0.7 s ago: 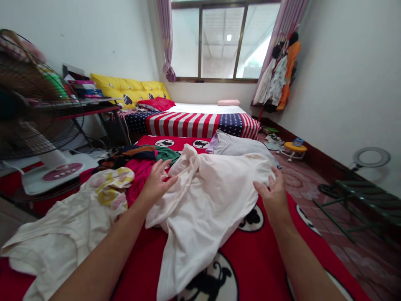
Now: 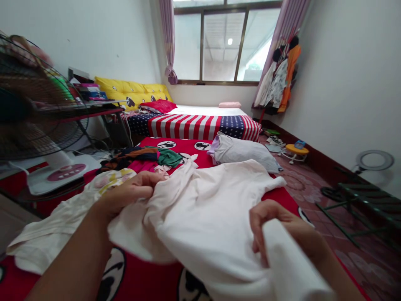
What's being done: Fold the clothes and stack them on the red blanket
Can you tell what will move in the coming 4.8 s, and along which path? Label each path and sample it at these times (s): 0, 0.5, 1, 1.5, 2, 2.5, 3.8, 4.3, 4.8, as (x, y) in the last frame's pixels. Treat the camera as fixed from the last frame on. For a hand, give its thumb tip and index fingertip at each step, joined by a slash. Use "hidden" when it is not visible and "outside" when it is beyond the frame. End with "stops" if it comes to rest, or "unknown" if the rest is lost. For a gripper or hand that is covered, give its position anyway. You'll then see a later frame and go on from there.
white T-shirt: (210, 213) (217, 227) (211, 230) (216, 239) (211, 222) (214, 219) (212, 234) (223, 231) (219, 226)
left hand: (161, 196)/(166, 193) (198, 206)/(204, 183) (171, 193)/(178, 195) (186, 205)/(187, 189) unknown
right hand: (255, 228)/(248, 236) (249, 206)/(238, 201) (247, 211)/(248, 215) (247, 208)/(249, 205) (250, 184)/(261, 167) (253, 203)/(259, 194) (298, 279)/(286, 257) (280, 193)/(282, 184) (292, 190)/(292, 188)

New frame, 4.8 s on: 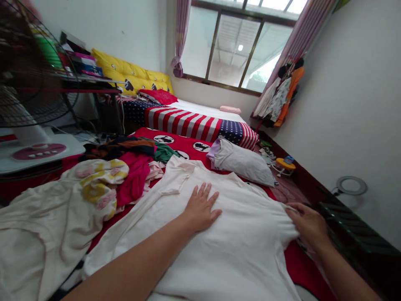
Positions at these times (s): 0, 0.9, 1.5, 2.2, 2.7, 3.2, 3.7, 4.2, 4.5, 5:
white T-shirt: (213, 238) (207, 236) (207, 236) (214, 226) stops
left hand: (221, 211)/(218, 193) (215, 200)/(208, 185) (179, 179)/(177, 168) (206, 178)/(204, 169) unknown
right hand: (288, 208)/(286, 205) (217, 195)/(217, 186) (217, 197)/(216, 189) (217, 197)/(217, 188) (234, 193)/(239, 182) (236, 193)/(240, 185) (214, 199)/(217, 185) (219, 198)/(220, 185) (215, 199)/(217, 185) (219, 195)/(222, 183)

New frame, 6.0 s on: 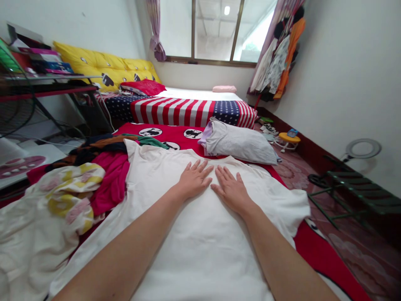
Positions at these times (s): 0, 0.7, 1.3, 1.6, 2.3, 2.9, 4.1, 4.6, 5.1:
white T-shirt: (200, 230) (200, 230) (200, 230) (200, 230) (200, 230) (200, 230) (200, 230) (182, 245) (164, 255)
left hand: (211, 178)/(213, 167) (210, 167)/(212, 163) (207, 166)/(207, 164) (209, 172)/(212, 172) (209, 172)/(212, 173) (205, 172)/(208, 173) (175, 211)/(183, 196) (105, 226)/(101, 229) (84, 234)/(87, 241)
right hand: (212, 184)/(215, 169) (211, 185)/(211, 165) (208, 187)/(207, 166) (210, 185)/(208, 173) (212, 183)/(210, 174) (209, 188)/(205, 172) (214, 185)/(211, 178) (212, 191)/(208, 185) (197, 194)/(196, 197)

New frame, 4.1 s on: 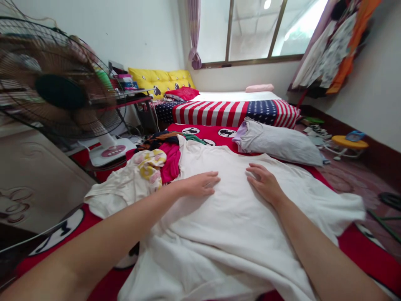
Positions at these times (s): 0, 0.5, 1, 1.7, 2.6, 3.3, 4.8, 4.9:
white T-shirt: (229, 217) (224, 212) (218, 214) (219, 204) (253, 221) (260, 217) (256, 224) (256, 224)
left hand: (215, 191)/(221, 181) (170, 190)/(167, 192) (163, 189)/(163, 195) (152, 214)/(150, 219) (223, 206)/(228, 209) (230, 190)/(226, 170) (232, 193)/(236, 182) (234, 196)/(240, 185)
right hand: (249, 176)/(246, 170) (247, 181)/(242, 176) (233, 181)/(232, 183) (187, 153)/(188, 152) (230, 164)/(240, 153) (235, 164)/(237, 159) (267, 171)/(266, 170) (299, 180)/(298, 176)

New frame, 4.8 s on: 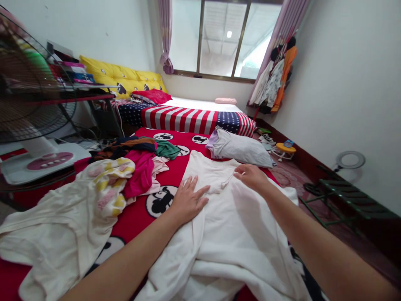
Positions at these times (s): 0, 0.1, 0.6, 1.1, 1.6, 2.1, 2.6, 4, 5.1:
white T-shirt: (229, 226) (229, 226) (232, 228) (225, 231) (218, 231) (214, 229) (207, 230) (208, 226) (209, 241)
left hand: (207, 199)/(210, 187) (209, 202)/(213, 191) (214, 207)/(220, 201) (207, 190)/(209, 180) (205, 188)/(201, 171) (212, 176)/(207, 181) (207, 161)/(204, 167) (200, 174)/(203, 166) (155, 243)/(164, 240)
right hand: (236, 175)/(235, 174) (258, 181)/(257, 177) (282, 203)/(289, 209) (254, 177)/(254, 171) (268, 236)/(263, 221) (270, 269)/(259, 253) (238, 298)/(219, 267) (223, 171)/(224, 169) (283, 279)/(262, 263)

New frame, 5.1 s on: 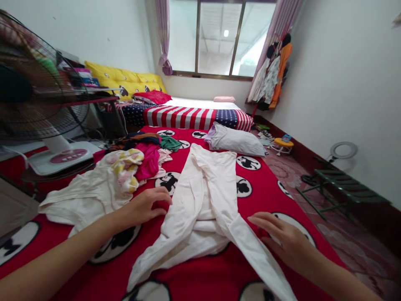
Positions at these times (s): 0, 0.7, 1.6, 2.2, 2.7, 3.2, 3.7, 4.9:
white T-shirt: (207, 209) (210, 170) (212, 188) (212, 189) (209, 187) (209, 181) (210, 186) (216, 188)
left hand: (165, 209)/(171, 208) (197, 154)/(196, 160) (189, 184)/(189, 180) (199, 163)/(197, 160) (194, 162)/(194, 157) (201, 167)/(206, 163) (199, 169)/(204, 173) (218, 171)/(220, 165)

